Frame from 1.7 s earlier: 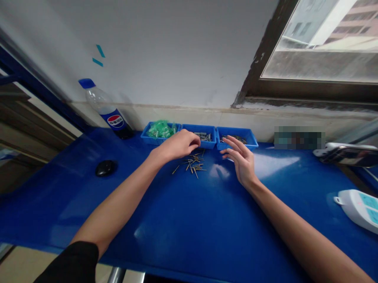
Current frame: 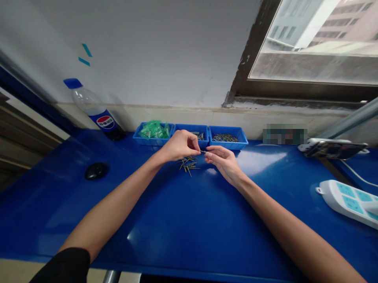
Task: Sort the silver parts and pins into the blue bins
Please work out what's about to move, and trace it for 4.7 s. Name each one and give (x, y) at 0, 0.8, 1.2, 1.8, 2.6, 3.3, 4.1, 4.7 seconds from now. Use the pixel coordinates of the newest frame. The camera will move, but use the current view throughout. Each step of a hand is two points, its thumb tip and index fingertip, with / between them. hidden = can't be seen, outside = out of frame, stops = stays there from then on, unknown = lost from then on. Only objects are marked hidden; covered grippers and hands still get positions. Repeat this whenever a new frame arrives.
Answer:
left hand: (200, 153)/(199, 152) (189, 155)/(195, 155) (192, 152)/(199, 150) (196, 157)/(206, 152) (193, 159)/(199, 155) (196, 150)/(200, 152) (198, 162)/(205, 162) (199, 152)/(203, 153)
right hand: (207, 155)/(207, 151) (215, 149)/(216, 142) (213, 150)/(213, 145) (204, 158)/(203, 155) (220, 145)/(223, 135) (213, 150)/(213, 146) (219, 148)/(221, 137) (218, 150)/(216, 142)

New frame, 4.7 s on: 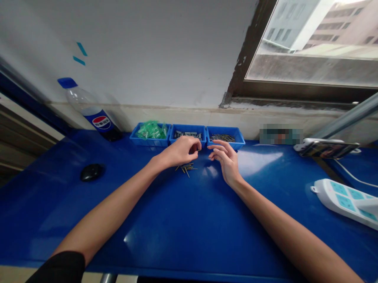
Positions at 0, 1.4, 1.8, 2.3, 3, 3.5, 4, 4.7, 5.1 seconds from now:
thin metal pin: hidden hidden hidden hidden hidden hidden hidden (204, 150) (220, 135)
left hand: (196, 152)/(200, 153) (193, 154)/(196, 150) (182, 156)/(187, 154) (184, 154)/(187, 155) (203, 153)/(200, 153) (184, 153)/(189, 154) (186, 153)/(189, 154) (201, 152)/(200, 154) (188, 159)/(191, 155)
right hand: (215, 150)/(214, 143) (213, 149)/(211, 146) (217, 149)/(216, 140) (216, 150)/(215, 141) (208, 153)/(206, 150) (216, 147)/(218, 139) (214, 148)/(216, 141) (208, 153)/(207, 151) (219, 146)/(219, 138)

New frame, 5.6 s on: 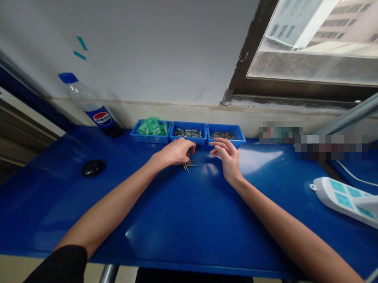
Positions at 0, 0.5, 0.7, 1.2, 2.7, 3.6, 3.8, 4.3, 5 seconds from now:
thin metal pin: hidden hidden hidden hidden hidden hidden (191, 151) (201, 151) hidden
left hand: (185, 158)/(192, 156) (199, 151)/(201, 151) (203, 152)/(202, 151) (202, 154)/(200, 153) (201, 155)/(198, 152) (176, 156)/(183, 158) (186, 153)/(192, 152) (201, 154)/(200, 151) (176, 159)/(184, 159)
right hand: (216, 146)/(215, 140) (211, 149)/(208, 145) (207, 151)/(206, 149) (209, 150)/(208, 150) (209, 150)/(206, 149) (214, 149)/(211, 139) (212, 149)/(209, 142) (205, 154)/(202, 151) (216, 149)/(216, 133)

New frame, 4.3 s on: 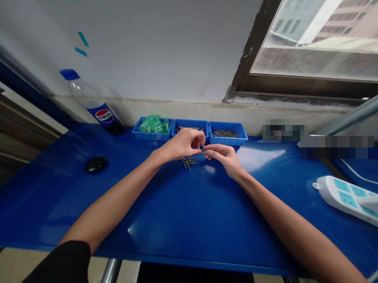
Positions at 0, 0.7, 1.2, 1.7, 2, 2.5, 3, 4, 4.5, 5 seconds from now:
thin metal pin: hidden hidden hidden (199, 145) (205, 146) (206, 148) hidden hidden hidden hidden
thin metal pin: hidden hidden hidden hidden hidden hidden hidden hidden (196, 148) (204, 150)
left hand: (203, 152)/(202, 148) (178, 157)/(185, 157) (184, 152)/(190, 153) (198, 147)/(202, 145) (204, 146)/(199, 146) (205, 150)/(201, 149) (185, 158)/(190, 154) (183, 154)/(192, 152) (193, 151)/(197, 152) (203, 155)/(201, 148)
right hand: (207, 152)/(204, 149) (218, 146)/(219, 130) (217, 147)/(215, 136) (215, 147)/(212, 141) (210, 150)/(208, 145) (210, 151)/(209, 148) (218, 142)/(221, 133) (214, 145)/(215, 138) (216, 153)/(221, 159) (209, 151)/(208, 149)

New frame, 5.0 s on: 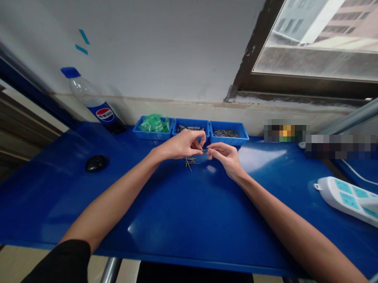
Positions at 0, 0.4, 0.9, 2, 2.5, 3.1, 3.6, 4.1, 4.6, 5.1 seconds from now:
left hand: (204, 155)/(202, 148) (205, 156)/(203, 148) (186, 165)/(189, 155) (180, 164)/(189, 161) (183, 160)/(191, 159) (173, 166)/(185, 160) (187, 154)/(194, 153) (200, 144)/(203, 144) (198, 148)/(199, 146) (181, 162)/(189, 159)
right hand: (209, 150)/(208, 149) (207, 153)/(206, 149) (219, 141)/(225, 128) (214, 147)/(215, 137) (215, 147)/(215, 139) (215, 147)/(214, 139) (215, 147)/(214, 140) (212, 148)/(210, 142) (210, 148)/(210, 145) (216, 145)/(218, 135)

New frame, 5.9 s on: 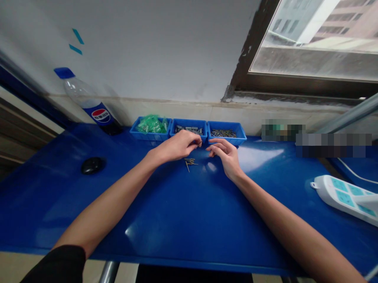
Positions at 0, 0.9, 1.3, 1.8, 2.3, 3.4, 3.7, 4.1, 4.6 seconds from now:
thin metal pin: (188, 167) (188, 167) (191, 162) (196, 155) (203, 150) hidden hidden hidden hidden
thin metal pin: hidden hidden hidden (190, 160) (190, 160) (194, 161) (195, 151) (204, 149) (215, 143)
left hand: (197, 146)/(201, 148) (196, 164)/(194, 156) (187, 166)/(191, 161) (188, 153)/(196, 154) (203, 150)/(203, 150) (188, 160)/(189, 161) (193, 153)/(194, 153) (204, 151)/(201, 147) (199, 153)/(195, 151)
right hand: (212, 146)/(210, 142) (222, 141)/(220, 133) (221, 142)/(219, 136) (219, 143)/(217, 138) (206, 151)/(204, 149) (214, 145)/(215, 137) (213, 144)/(214, 140) (208, 149)/(205, 144) (215, 142)/(216, 137)

